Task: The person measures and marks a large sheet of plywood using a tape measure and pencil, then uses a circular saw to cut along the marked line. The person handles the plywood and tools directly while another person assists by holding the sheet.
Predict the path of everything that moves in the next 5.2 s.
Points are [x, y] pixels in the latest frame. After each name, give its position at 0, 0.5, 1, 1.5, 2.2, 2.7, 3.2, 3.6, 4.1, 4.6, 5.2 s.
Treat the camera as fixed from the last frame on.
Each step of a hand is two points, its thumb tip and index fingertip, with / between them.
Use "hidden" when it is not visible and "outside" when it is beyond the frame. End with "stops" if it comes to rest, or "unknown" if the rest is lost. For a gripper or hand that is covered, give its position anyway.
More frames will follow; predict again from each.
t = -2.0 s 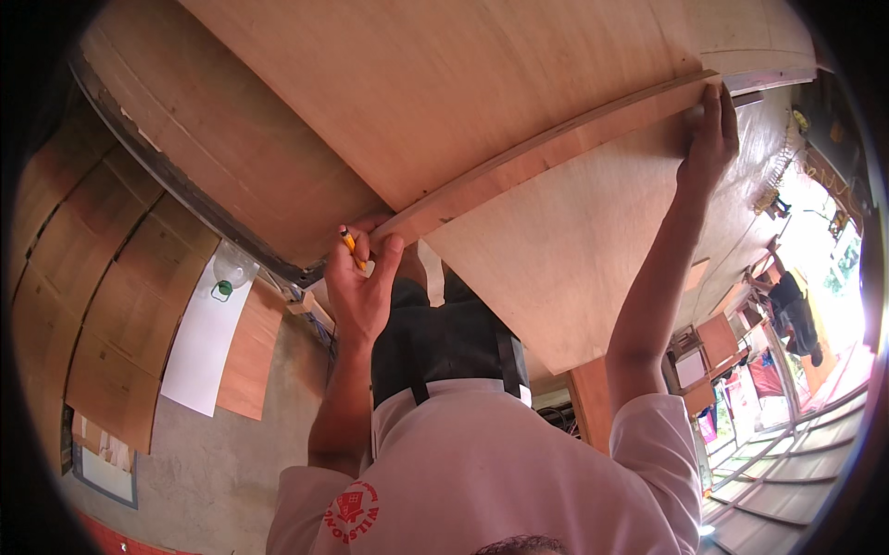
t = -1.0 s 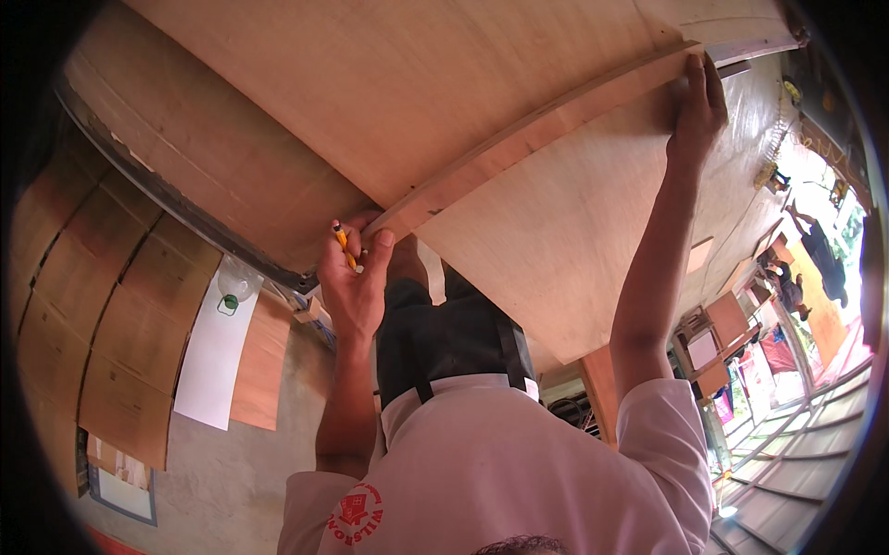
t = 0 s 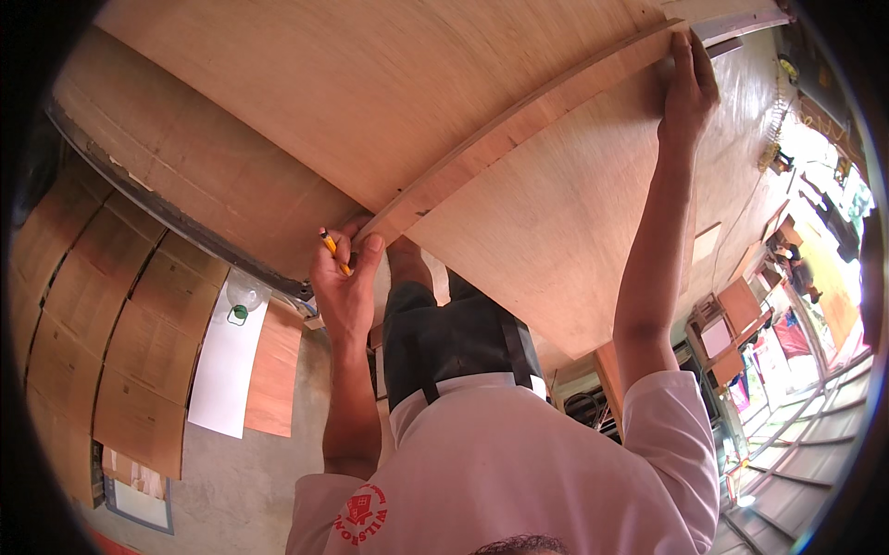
wooden straightedge strip: [515, 126] [534, 115] [539, 108] [538, 109] [535, 110] [533, 109] [525, 121] [528, 115] [539, 107] [526, 108] [511, 104]
yellow pencil: [335, 251] [335, 252] [334, 250] [335, 251] [336, 253] [336, 250] [343, 235] [341, 233] [305, 262] [336, 143] [639, 14]
left hand: [375, 233]/[348, 256] [374, 236]/[358, 238] [376, 235]/[359, 229] [376, 236]/[359, 229] [375, 236]/[360, 230] [375, 236]/[359, 232] [387, 227]/[362, 231] [387, 220]/[357, 229] [326, 243]/[310, 231] [323, 147]/[343, 120] [650, 28]/[651, 15]
right hand: [682, 38]/[688, 33] [676, 37]/[685, 34] [674, 39]/[682, 34] [672, 42]/[680, 37] [675, 44]/[679, 36] [673, 42]/[682, 37] [675, 37]/[684, 32] [668, 36]/[680, 34] [591, 83]/[673, 54] [481, 143]/[582, 69] [483, 139]/[565, 70]

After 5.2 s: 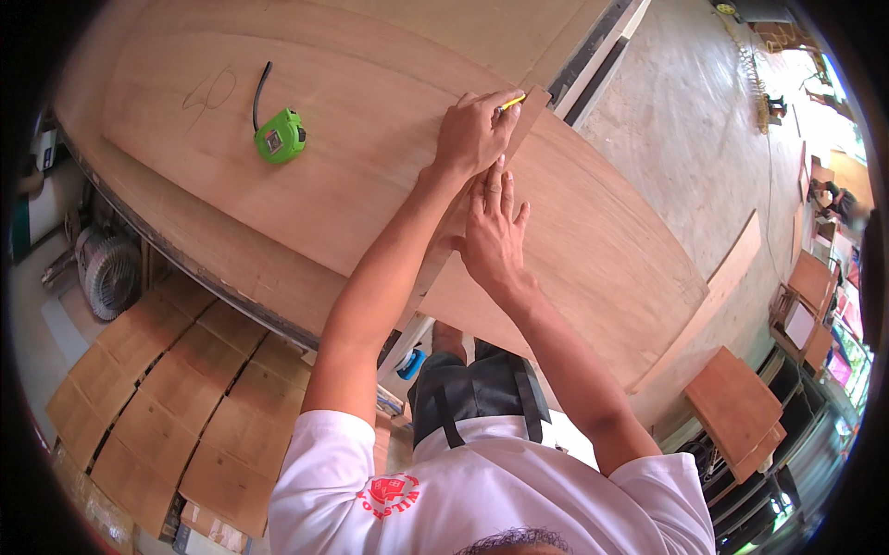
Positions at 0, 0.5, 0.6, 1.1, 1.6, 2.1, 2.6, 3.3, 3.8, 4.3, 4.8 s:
wooden straightedge strip: [463, 211] [462, 213] [460, 214] [466, 216] [467, 213] [467, 214] [466, 209] [466, 211] [468, 208] [467, 203] [495, 74]
yellow pencil: [508, 104] [506, 108] [495, 123] [401, 278] [364, 333] [379, 318] [419, 191] [463, 172] [342, 349] [263, 267] [268, 267]
left hand: [517, 111]/[519, 97] [514, 111]/[516, 98] [504, 125]/[507, 112] [414, 272]/[422, 253] [377, 325]/[381, 308] [390, 311]/[393, 295] [433, 186]/[440, 164] [472, 172]/[477, 155] [352, 342]/[358, 323] [304, 266]/[279, 249] [367, 342]/[334, 331]
right hand: [457, 239]/[487, 172] [458, 239]/[489, 168] [460, 239]/[489, 166] [462, 234]/[492, 162] [456, 230]/[490, 157] [456, 227]/[489, 154] [461, 230]/[490, 157] [458, 231]/[488, 158] [461, 225]/[488, 156] [449, 225]/[455, 195] [476, 77]/[479, 57]

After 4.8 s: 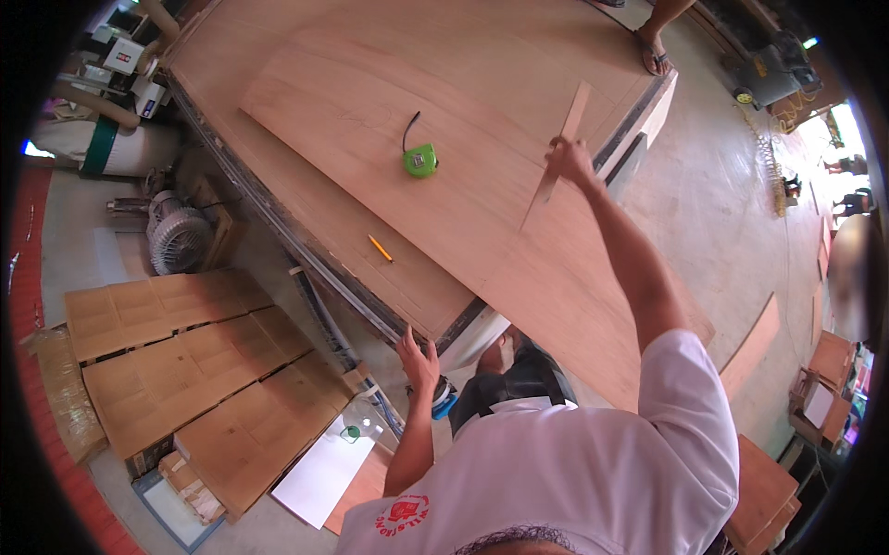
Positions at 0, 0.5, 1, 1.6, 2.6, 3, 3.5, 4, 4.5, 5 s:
wooden straightedge strip: [557, 155] [572, 93] stops
large plywood sheet: [475, 211] [489, 215] [521, 235] [566, 257] [559, 253] [568, 258] stops
blue circular saw: [440, 397] [440, 397] [440, 397] [440, 397] [440, 397] [440, 397] [440, 397] [440, 397] [432, 394] [437, 422]
left hand: [430, 342]/[406, 325] [461, 348]/[456, 340] [497, 312]/[498, 314] [528, 330]/[522, 330] [538, 344]/[524, 333] [543, 351]/[533, 344] [487, 414]/[485, 415] [481, 445]/[487, 443] [438, 401]/[440, 397] [425, 431]/[429, 427]
right hand: [545, 155]/[548, 142] [584, 205]/[596, 195] [642, 236]/[642, 250] [668, 262]/[665, 276] [677, 275]/[674, 287] [675, 278]/[673, 285] [652, 315]/[662, 305] [551, 401]/[550, 393] [572, 382]/[577, 377] [566, 343]/[557, 335]

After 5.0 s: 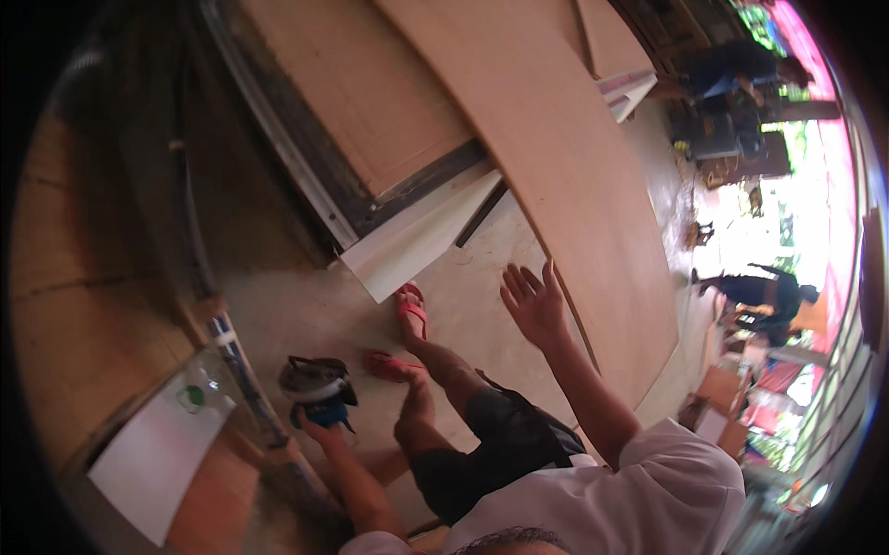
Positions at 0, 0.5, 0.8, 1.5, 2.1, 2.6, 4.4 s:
large plywood sheet: [569, 160] [557, 151] [529, 166] [521, 222] [516, 235] [515, 236] [503, 261]
blue circular saw: [318, 391] [276, 438] [229, 413] [424, 341] [464, 340] [447, 353] [439, 352]
left hand: [296, 406]/[302, 401] [224, 443]/[236, 447] [185, 417]/[185, 399] [389, 289]/[371, 290] [458, 287]/[422, 316] [453, 310]/[409, 327] [455, 301]/[409, 325]
right hand: [546, 266]/[521, 265] [533, 220]/[521, 215] [522, 274]/[510, 266] [503, 340]/[494, 328] [535, 381]/[532, 369] [539, 372]/[538, 364] [397, 421]/[406, 411]

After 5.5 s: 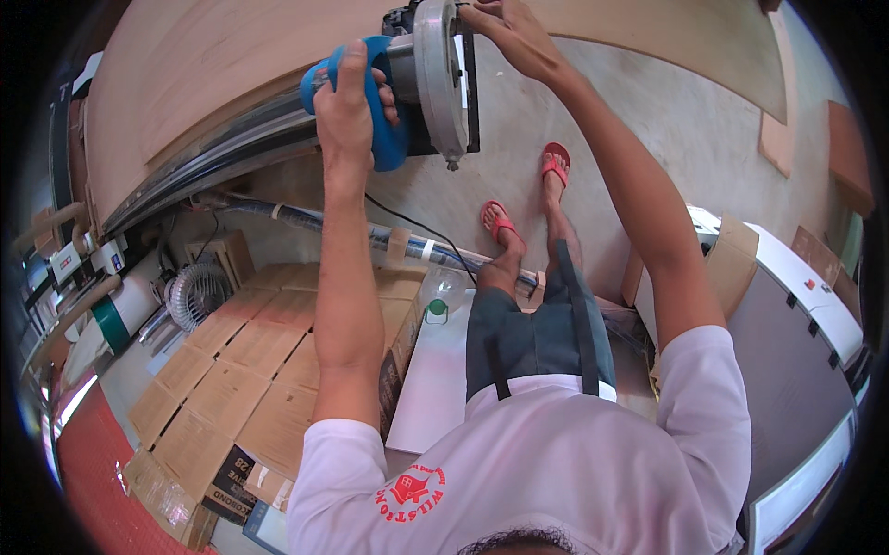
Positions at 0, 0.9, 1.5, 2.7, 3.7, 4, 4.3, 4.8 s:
right hand: [465, 8]/[489, 2] outside/[478, 8] outside/[481, 9] [470, 0]/[477, 11] [465, 8]/[460, 7] [462, 18]/[453, 4] stops

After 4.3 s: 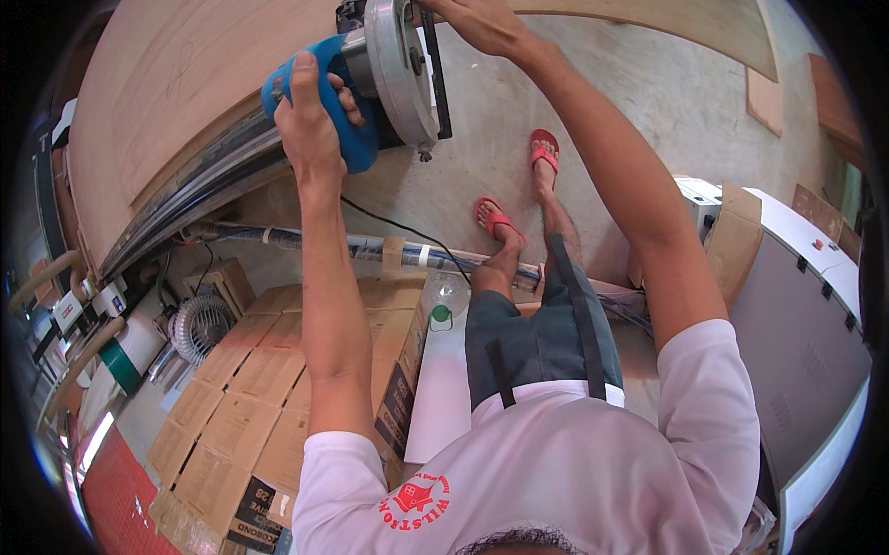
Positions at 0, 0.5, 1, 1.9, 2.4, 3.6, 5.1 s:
blue circular saw: [368, 79] [367, 75] [367, 71] [367, 62] [371, 55] [368, 39] [361, 20]
left hand: [301, 56]/[338, 81] [302, 54]/[336, 80] [299, 48]/[334, 75] [294, 39]/[332, 65] [289, 33]/[329, 60] [288, 19]/[326, 48] outside/[322, 27]
right hand: [426, 9]/outside [425, 7]/outside outside outside outside outside outside

